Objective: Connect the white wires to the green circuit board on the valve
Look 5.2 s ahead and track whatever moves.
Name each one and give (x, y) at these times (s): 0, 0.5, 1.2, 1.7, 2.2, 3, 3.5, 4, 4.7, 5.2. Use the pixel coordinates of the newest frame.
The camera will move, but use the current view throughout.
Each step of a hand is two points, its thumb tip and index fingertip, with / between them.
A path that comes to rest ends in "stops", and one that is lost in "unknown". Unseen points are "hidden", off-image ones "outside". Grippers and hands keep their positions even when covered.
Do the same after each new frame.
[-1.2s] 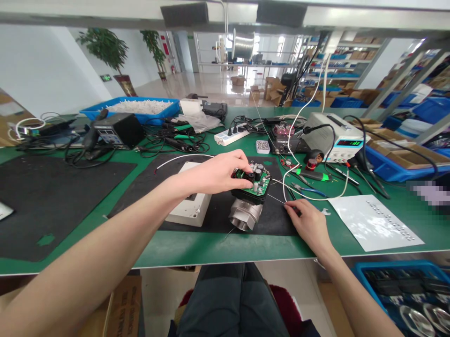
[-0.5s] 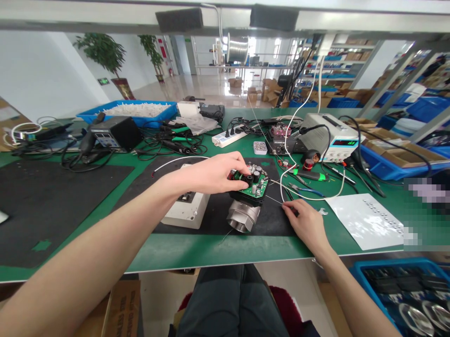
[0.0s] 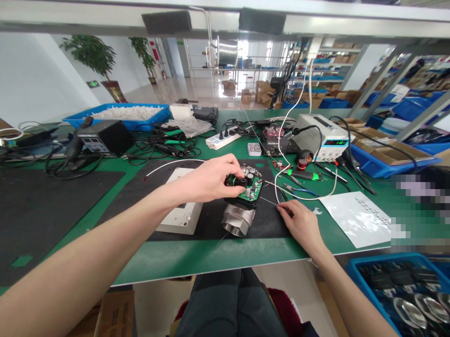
left hand: (244, 190)/(242, 184) (246, 190)/(242, 184) (242, 190)/(239, 183) (240, 189)/(237, 183) (239, 190)/(237, 184) (244, 191)/(237, 186) (246, 186)/(244, 184) (243, 187)/(244, 184) (241, 188)/(239, 183) (156, 201)/(154, 202)
right hand: (281, 207)/(279, 208) (280, 207)/(279, 208) (279, 208)/(276, 209) (276, 208)/(276, 202) (236, 205)/(258, 174) (239, 206)/(256, 175) (243, 206)/(254, 173) (243, 207)/(253, 173) (241, 208)/(252, 173) (233, 199)/(250, 172)

